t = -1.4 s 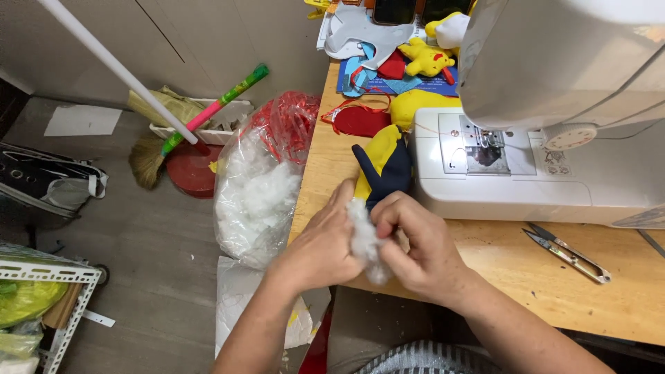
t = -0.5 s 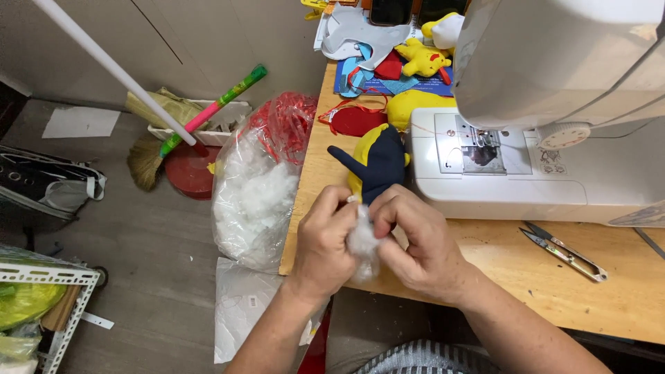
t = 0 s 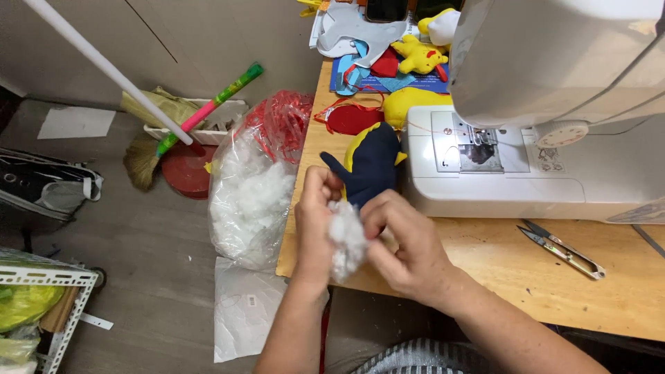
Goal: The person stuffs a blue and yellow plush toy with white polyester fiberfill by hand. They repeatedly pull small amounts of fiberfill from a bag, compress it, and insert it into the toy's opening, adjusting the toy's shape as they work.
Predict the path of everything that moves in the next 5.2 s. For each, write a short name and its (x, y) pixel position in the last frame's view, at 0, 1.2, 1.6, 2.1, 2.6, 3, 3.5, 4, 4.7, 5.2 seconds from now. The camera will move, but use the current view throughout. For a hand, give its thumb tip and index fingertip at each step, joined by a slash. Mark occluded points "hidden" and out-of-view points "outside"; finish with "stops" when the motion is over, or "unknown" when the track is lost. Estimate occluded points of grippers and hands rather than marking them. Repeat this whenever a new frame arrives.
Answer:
navy and yellow plush toy: (370, 168) (370, 170) (349, 171) (372, 166) (367, 173) (324, 195) (365, 208) (349, 205) (332, 211) (359, 205)
small wad of white fiberfill: (346, 239) (342, 207) (332, 220) (361, 222) (342, 224) (350, 251) (358, 282) (348, 293) (359, 267) (401, 265)
left hand: (367, 202)/(336, 188) (345, 227)/(360, 213) (335, 230)/(318, 193) (349, 233)/(371, 202) (344, 211)/(327, 152) (317, 227)/(299, 200) (335, 245)/(317, 219) (335, 273)/(291, 218) (328, 239)/(334, 227) (380, 267)/(380, 259)
right hand: (367, 234)/(369, 238) (365, 238)/(377, 230) (363, 240)/(373, 232) (381, 227)/(399, 221) (376, 246)/(379, 245) (320, 269)/(338, 268) (365, 206)/(358, 166) (347, 183)/(340, 166) (366, 259)/(363, 226) (379, 248)/(399, 237)

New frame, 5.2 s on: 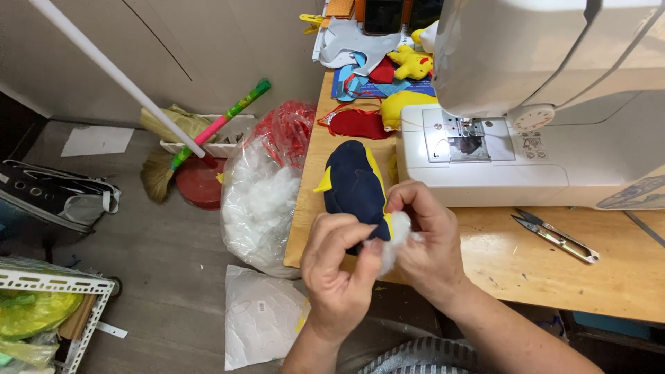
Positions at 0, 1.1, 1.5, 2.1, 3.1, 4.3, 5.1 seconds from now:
navy and yellow plush toy: (354, 187) (380, 221) (393, 220) (383, 194) (368, 185) (356, 176) (345, 188)
small wad of white fiberfill: (393, 239) (417, 231) (438, 213) (404, 228) (354, 227) (350, 211) (313, 222)
left hand: (373, 239)/(374, 233) (395, 235)/(379, 209) (412, 228)/(384, 187) (386, 220)/(396, 211) (349, 228)/(329, 223) (337, 229)/(337, 210) (324, 202)/(314, 177)
right hand: (374, 227)/(392, 216) (396, 223)/(404, 199) (418, 215)/(421, 175) (420, 234)/(405, 185) (381, 244)/(387, 235) (377, 221)/(377, 221) (325, 244)/(338, 245)

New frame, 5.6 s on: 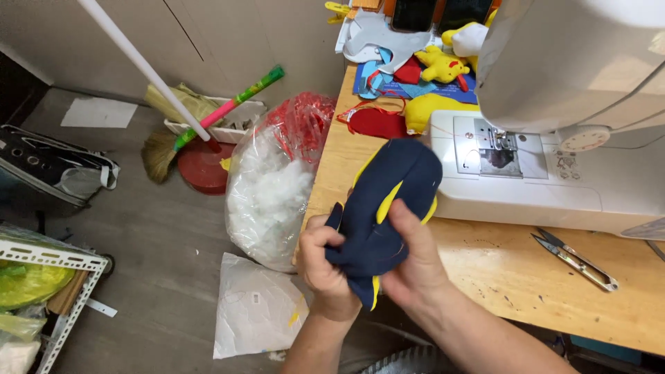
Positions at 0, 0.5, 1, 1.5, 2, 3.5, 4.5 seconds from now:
navy and yellow plush toy: (387, 208) (406, 203) (397, 220) (403, 197) (393, 190) (380, 201) (396, 252)
small wad of white fiberfill: hidden hidden hidden hidden hidden (390, 225) (428, 256)
left hand: (359, 237)/(340, 244) (399, 234)/(349, 176) (376, 213)/(368, 234) (385, 220)/(349, 168) (373, 234)/(356, 194) (368, 222)/(365, 204) (435, 287)/(418, 230)
right hand: (395, 207)/(363, 193) (443, 182)/(412, 133) (400, 213)/(388, 204) (437, 220)/(412, 171) (416, 206)/(398, 175) (410, 223)/(406, 186) (423, 224)/(412, 223)

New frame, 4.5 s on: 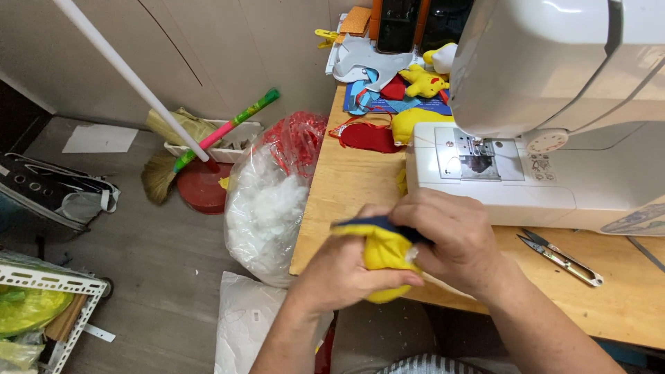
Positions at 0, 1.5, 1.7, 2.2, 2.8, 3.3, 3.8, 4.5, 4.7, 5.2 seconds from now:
navy and yellow plush toy: (382, 251) (364, 159) (364, 153) (373, 142) (379, 142) (393, 116) (392, 132) (389, 154) (400, 157) (397, 159)
large wad of white fiberfill: hidden (285, 193) (237, 186) (389, 222) (387, 207) (400, 189) (406, 211) (429, 227) (416, 221) (397, 217)
left hand: (419, 282)/(402, 231) (280, 191)/(279, 178) (223, 180)/(203, 153) (385, 185)/(383, 169) (380, 168)/(367, 169) (376, 166)/(379, 144) (394, 172)/(376, 168) (442, 302)/(418, 171) (413, 216)/(421, 202) (398, 197)/(376, 191)
right hand: (405, 224)/(396, 224) (381, 176)/(368, 164) (382, 169)/(374, 155) (390, 160)/(398, 160) (396, 169)/(392, 165) (400, 156)/(406, 159) (402, 171)/(403, 172) (417, 199)/(428, 182) (404, 217)/(427, 202) (413, 201)/(416, 200)

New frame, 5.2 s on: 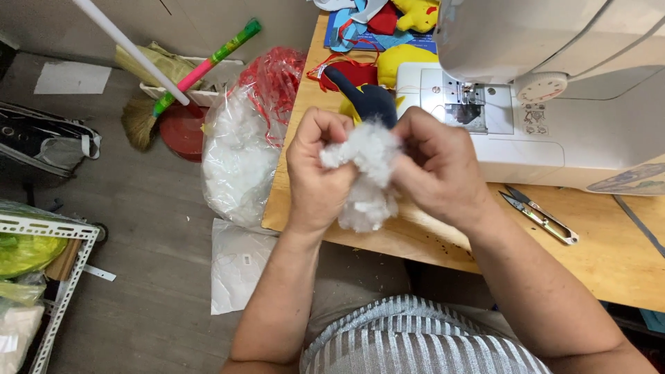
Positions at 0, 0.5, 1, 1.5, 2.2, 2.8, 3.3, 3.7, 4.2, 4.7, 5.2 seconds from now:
navy and yellow plush toy: (369, 106) (369, 94) (366, 105) (366, 92) (363, 94) (370, 100) (364, 100) (359, 109) (357, 104) (361, 112) (368, 104)
large wad of white fiberfill: (366, 172) (373, 159) (354, 166) (352, 162) (364, 182) (355, 180) (353, 183) (351, 190) (347, 196) (361, 208) (358, 181)
left hand: (368, 150)/(342, 143) (361, 168)/(377, 137) (351, 151)/(338, 132) (327, 153)/(324, 117) (367, 139)/(352, 138) (355, 132)/(342, 119) (367, 140)/(337, 120) (339, 150)/(335, 132) (342, 163)/(340, 153) (364, 163)/(344, 155) (346, 128)/(360, 110)
right hand: (384, 155)/(387, 154) (385, 148)/(392, 150) (370, 159)/(374, 152) (384, 146)/(369, 138) (388, 148)/(375, 136) (375, 158)/(361, 152) (376, 155)/(368, 152) (360, 171)/(343, 160) (388, 161)/(381, 147) (397, 163)/(386, 152) (386, 166)/(373, 164)

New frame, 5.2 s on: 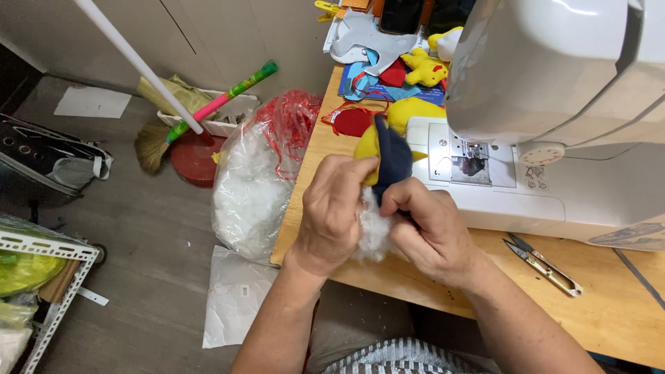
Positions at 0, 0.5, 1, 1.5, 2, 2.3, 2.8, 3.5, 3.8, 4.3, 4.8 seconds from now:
navy and yellow plush toy: (383, 158) (379, 160) (373, 167) (375, 169) (370, 166) (373, 172) (377, 165) (375, 168) (376, 160) (373, 155) (375, 151)
large wad of white fiberfill: (372, 229) (350, 226) (355, 244) (347, 229) (347, 238) (351, 242) (346, 227) (350, 235) (332, 229) (343, 223) (346, 217)
left hand: (362, 178)/(377, 165) (354, 199)/(353, 165) (369, 219)/(351, 195) (340, 205)/(336, 176) (354, 219)/(349, 205) (359, 232)/(345, 199) (350, 213)/(329, 188) (346, 216)/(348, 188) (320, 216)/(321, 196) (217, 226)/(206, 212) (253, 184)/(228, 147)
right hand: (398, 215)/(386, 212) (389, 215)/(378, 206) (389, 214)/(381, 202) (367, 223)/(353, 222) (370, 221)/(359, 223) (380, 216)/(372, 218) (378, 217)/(370, 209) (368, 226)/(351, 213) (366, 215)/(353, 208) (370, 212)/(356, 203) (380, 204)/(358, 189)

